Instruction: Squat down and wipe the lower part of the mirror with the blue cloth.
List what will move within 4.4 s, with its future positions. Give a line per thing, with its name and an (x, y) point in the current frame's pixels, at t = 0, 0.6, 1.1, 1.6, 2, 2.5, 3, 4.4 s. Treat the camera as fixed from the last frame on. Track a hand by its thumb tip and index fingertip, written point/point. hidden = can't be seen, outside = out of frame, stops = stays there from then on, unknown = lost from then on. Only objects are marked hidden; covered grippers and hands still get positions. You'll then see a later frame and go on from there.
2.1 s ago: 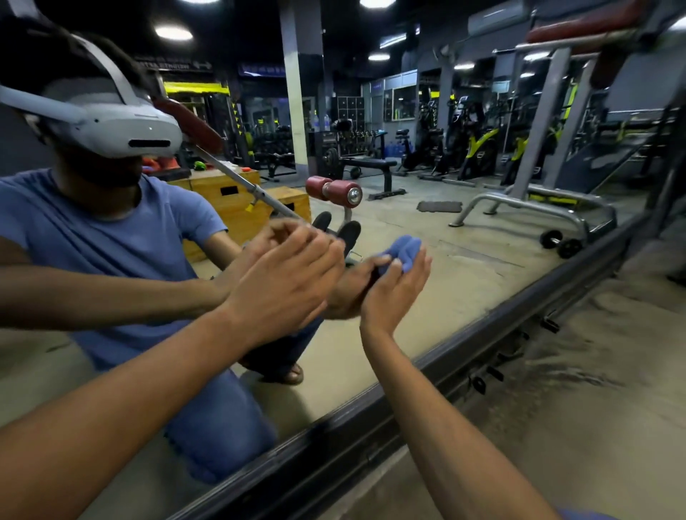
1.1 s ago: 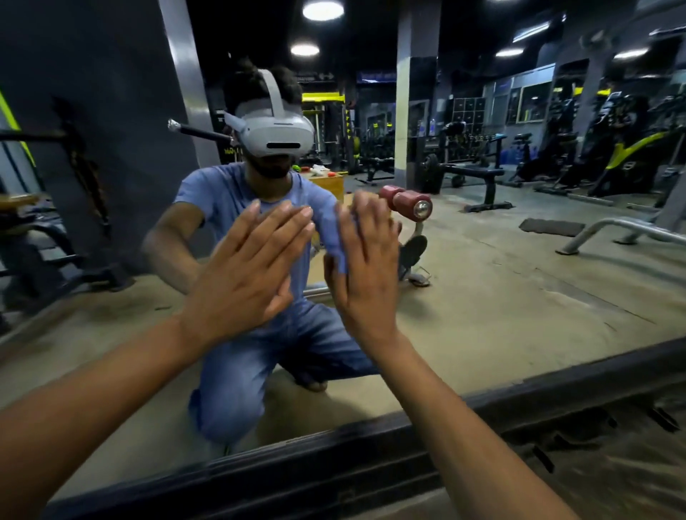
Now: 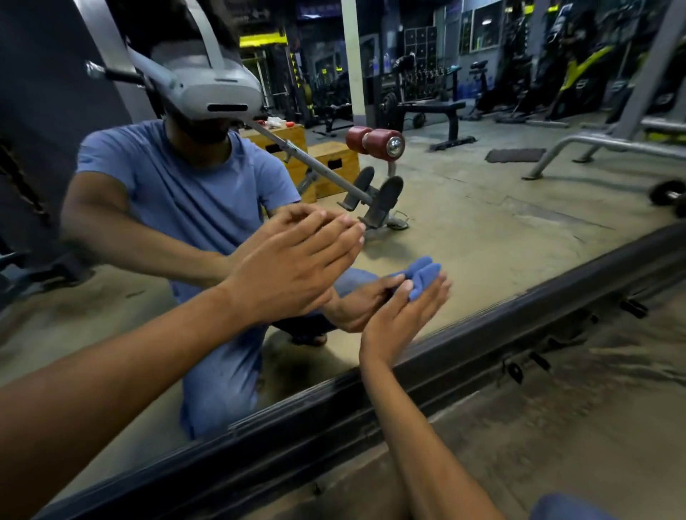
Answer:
blue cloth: (424, 279) (446, 145) (465, 88) (430, 179) (454, 292) (470, 296) (488, 174) (488, 28)
left hand: (341, 264)/(354, 219) (355, 153)/(375, 74) (382, 136)/(402, 51) (391, 184)/(409, 121) (401, 222)/(420, 173) (401, 231)/(420, 176) (410, 172)/(435, 108) (433, 57)/outside
right hand: (409, 283)/(440, 275) (443, 159)/(473, 127) (464, 104)/(498, 59) (432, 186)/(452, 156) (442, 297)/(469, 285) (463, 295)/(485, 290) (477, 185)/(508, 169) (494, 41)/outside

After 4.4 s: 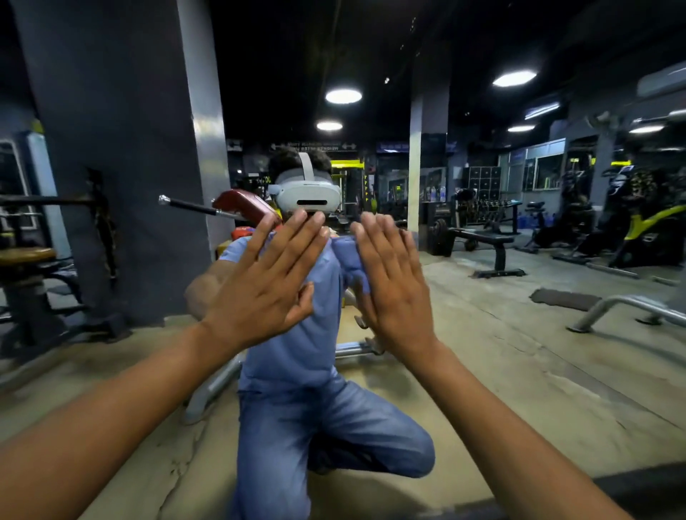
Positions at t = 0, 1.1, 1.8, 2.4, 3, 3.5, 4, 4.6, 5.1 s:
blue cloth: (353, 261) (385, 323) (433, 482) (421, 405) (474, 355) (485, 303) (447, 319) (441, 430) (434, 502)
left hand: (307, 274)/(315, 221) (317, 371)/(345, 333) (338, 460)/(368, 435) (368, 402)/(393, 376) (370, 365)/(391, 322) (389, 357)/(414, 313) (396, 355)/(421, 315) (426, 375)/(450, 339) (419, 382)/(446, 347)
right hand: (365, 268)/(372, 224) (382, 335)/(412, 306) (419, 485)/(453, 483) (411, 415)/(450, 403) (457, 364)/(497, 355) (472, 319)/(509, 304) (447, 332)/(474, 302) (447, 438)/(455, 398) (451, 502)/(429, 482)

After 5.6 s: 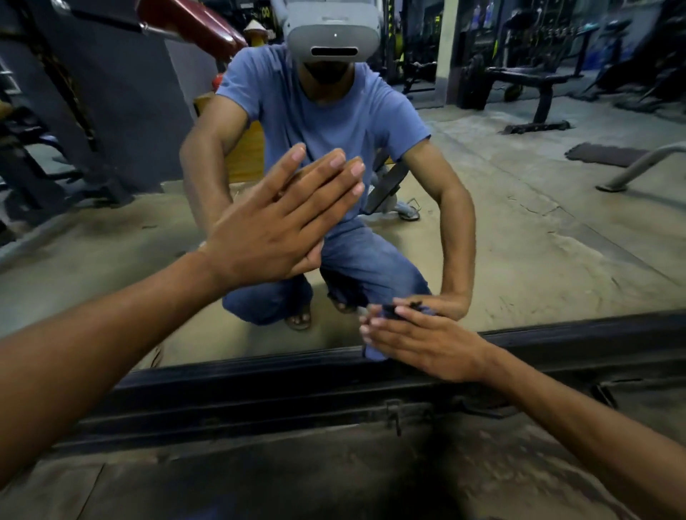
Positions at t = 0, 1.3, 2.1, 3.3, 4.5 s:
blue cloth: (377, 345) (507, 152) (466, 312) (500, 187) (535, 233)
left hand: (320, 218)/(352, 166) (360, 178)/(396, 121) (379, 237)/(426, 187) (430, 178)/(472, 89) (519, 188)/(579, 130)
right hand: (400, 339)/(369, 327) (489, 172)/(553, 131) (447, 313)/(483, 312) (488, 204)/(546, 166) (538, 240)/(574, 208)

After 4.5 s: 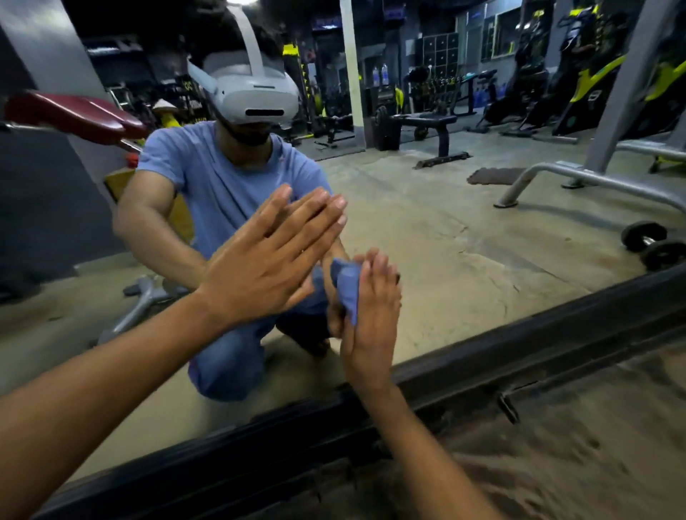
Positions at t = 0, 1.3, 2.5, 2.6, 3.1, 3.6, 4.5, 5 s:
blue cloth: (349, 288) (408, 216) (451, 319) (475, 313) (477, 261) (443, 216) (523, 186) (514, 243)
left hand: (312, 257)/(338, 205) (327, 212)/(345, 141) (399, 266)/(427, 228) (397, 270)/(426, 226) (396, 273)/(425, 226) (408, 194)/(432, 126) (423, 216)/(446, 163) (438, 266)/(462, 226)
right hand: (352, 295)/(377, 261) (404, 228)/(440, 189) (445, 325)/(472, 306) (463, 319)/(491, 308) (464, 271)/(497, 254) (441, 222)/(469, 187) (508, 198)/(550, 168) (500, 252)/(537, 238)

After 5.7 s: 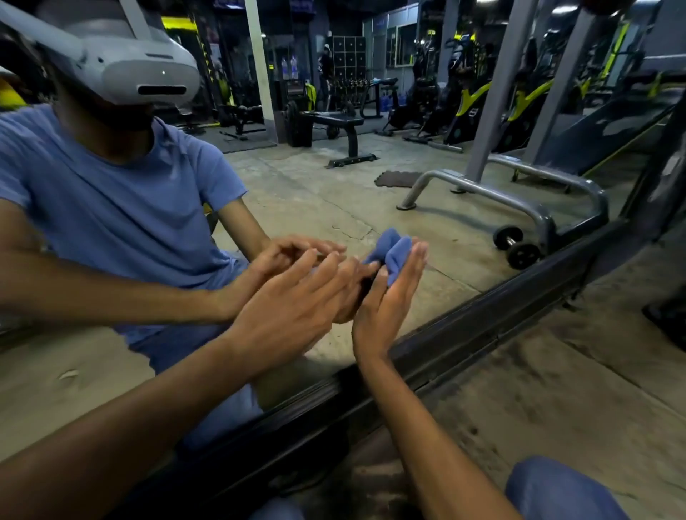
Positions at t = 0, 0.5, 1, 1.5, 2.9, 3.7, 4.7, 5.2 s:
blue cloth: (398, 257) (390, 220) (424, 159) (434, 149) (391, 169) (418, 263) (446, 255) (481, 97)
left hand: (333, 292)/(358, 247) (333, 229)/(356, 163) (331, 224)/(353, 163) (327, 198)/(352, 162) (364, 177)/(383, 111) (361, 287)/(388, 250) (375, 243)/(397, 192) (392, 152)/(411, 87)
right hand: (385, 269)/(418, 246) (384, 229)/(415, 191) (426, 167)/(446, 133) (437, 156)/(459, 131) (392, 180)/(417, 132) (409, 272)/(442, 249) (436, 261)/(458, 256) (467, 114)/(496, 98)

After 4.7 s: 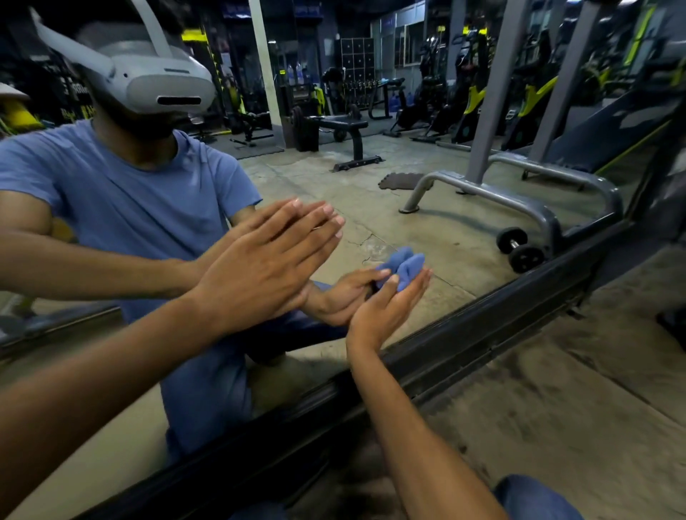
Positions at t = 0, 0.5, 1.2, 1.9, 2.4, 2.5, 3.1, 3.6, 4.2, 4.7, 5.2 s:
blue cloth: (409, 270) (427, 106) (438, 48) (401, 91) (393, 221) (412, 222) (435, 255) (449, 301) (486, 211) (485, 109) (470, 26)
left hand: (314, 265)/(334, 212) (320, 172)/(334, 104) (342, 116)/(347, 24) (362, 127)/(369, 61) (377, 192)/(399, 138) (375, 195)/(399, 141) (388, 261)/(410, 226) (390, 286)/(411, 248) (416, 202)/(438, 154) (434, 151)/(436, 111) (422, 104)/(438, 25)
right hand: (397, 277)/(424, 270) (410, 125)/(445, 106) (431, 63)/(470, 20) (402, 110)/(430, 56) (390, 227)/(409, 188) (416, 225)/(429, 191) (432, 261)/(454, 240) (437, 305)/(461, 294) (478, 219)/(501, 209) (479, 127)/(511, 96) (475, 45)/outside

